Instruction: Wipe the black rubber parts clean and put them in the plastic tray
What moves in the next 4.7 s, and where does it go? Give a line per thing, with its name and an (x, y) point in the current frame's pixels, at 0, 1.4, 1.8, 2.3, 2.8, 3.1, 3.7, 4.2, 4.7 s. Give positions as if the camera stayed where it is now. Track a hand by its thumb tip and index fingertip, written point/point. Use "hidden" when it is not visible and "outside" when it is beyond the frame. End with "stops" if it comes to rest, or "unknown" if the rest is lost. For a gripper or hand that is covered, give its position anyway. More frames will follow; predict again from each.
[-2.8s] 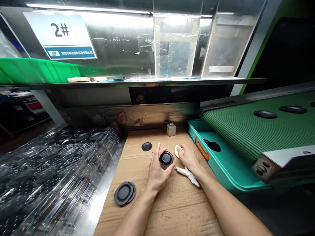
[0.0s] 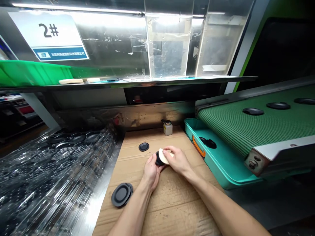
white round sponge pad: (163, 156) (175, 150) (176, 150) (176, 150) (176, 150) (176, 150) (175, 149) hidden hidden
black rubber disc: (160, 159) (121, 187) (118, 197) (123, 195) (122, 194) (124, 197) (132, 176) hidden hidden
black rubber disc: (253, 111) (253, 111) (253, 111) (253, 111) (253, 111) (253, 111) (253, 111) (253, 111) (243, 108)
stack of black rubber discs: (122, 195) (122, 195) (122, 195) (126, 192) (125, 192) (125, 195) (132, 176) hidden hidden
left hand: (157, 153)/(160, 152) (128, 185)/(123, 175) (122, 193)/(120, 188) (130, 200)/(124, 183) (127, 201)/(126, 182) (126, 208)/(134, 183) (139, 182)/(137, 164) (240, 113)/(230, 110) (240, 112)/(237, 109)
right hand: (165, 151)/(163, 150) (177, 147)/(178, 148) (178, 147)/(178, 148) (178, 147)/(178, 148) (178, 147)/(179, 149) (178, 147)/(178, 149) (178, 147)/(179, 149) (180, 146)/(179, 146) unknown

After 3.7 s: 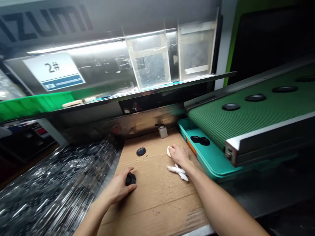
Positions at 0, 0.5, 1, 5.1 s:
black rubber disc: (230, 107) (230, 107) (214, 108) (155, 156)
left hand: (135, 184)/(134, 168) (217, 111)/(210, 109) (215, 110)/(213, 108) (156, 153)/(158, 151)

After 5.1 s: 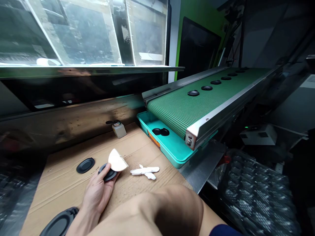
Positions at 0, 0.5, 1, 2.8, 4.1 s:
white round sponge pad: hidden (109, 165) (99, 183) (102, 175) (104, 179)
black rubber disc: (108, 172) (104, 181) hidden (104, 183) (101, 181)
left hand: (110, 166)/(112, 162) (100, 171)/(105, 170) (95, 173)/(108, 166) (97, 172)/(108, 168) (95, 174)/(105, 168)

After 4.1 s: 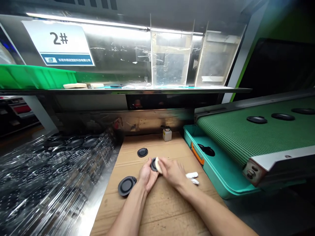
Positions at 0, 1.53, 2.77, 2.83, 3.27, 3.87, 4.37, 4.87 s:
white round sponge pad: (158, 165) (172, 159) (170, 163) (166, 165) (165, 163) (166, 169) (177, 154) (176, 156)
black rubber disc: (155, 165) (162, 164) (159, 165) (159, 165) (158, 164) (159, 164) (160, 165) (167, 165)
left hand: (152, 159)/(158, 157) (169, 171)/(155, 150) (157, 158)/(161, 159) (157, 158)/(161, 158) (156, 158)/(160, 159) (158, 158)/(163, 159) (158, 158)/(164, 161) (177, 170)/(162, 150)
right hand: (160, 163)/(159, 158) (174, 156)/(173, 154) (169, 158)/(168, 160) (168, 159)/(166, 161) (166, 161)/(164, 160) (169, 161)/(168, 163) (177, 151)/(178, 151) (177, 153)/(179, 153)

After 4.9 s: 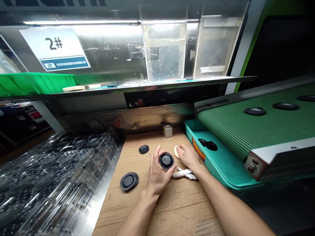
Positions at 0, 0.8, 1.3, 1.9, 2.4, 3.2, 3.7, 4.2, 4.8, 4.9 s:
white round sponge pad: (177, 151) (177, 152) (176, 151) (175, 149) (176, 147) (178, 146) (161, 152) (158, 156) (161, 152) (160, 153)
black rubber disc: (166, 161) (160, 167) (153, 150) (144, 148) stops
black rubber disc: (255, 111) (255, 111) (255, 111) (255, 111) (213, 130) (160, 155) (159, 160) stops
left hand: (175, 165)/(160, 146) (168, 170)/(161, 160) (157, 156)/(152, 144) (155, 141)/(148, 133) unknown

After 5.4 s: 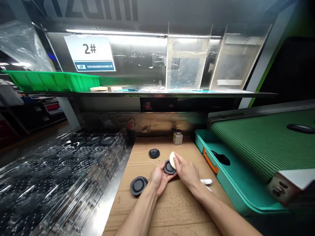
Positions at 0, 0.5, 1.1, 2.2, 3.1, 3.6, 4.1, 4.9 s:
white round sponge pad: (173, 160) (177, 160) (173, 178) (171, 164) (173, 174) (175, 172) (172, 175) (187, 158)
right hand: (174, 164)/(174, 157) (180, 159)/(178, 154) (174, 173)/(171, 174) (172, 165)/(171, 161) (176, 167)/(174, 166) (176, 167)/(174, 168) (175, 168)/(173, 170) (190, 154)/(188, 155)

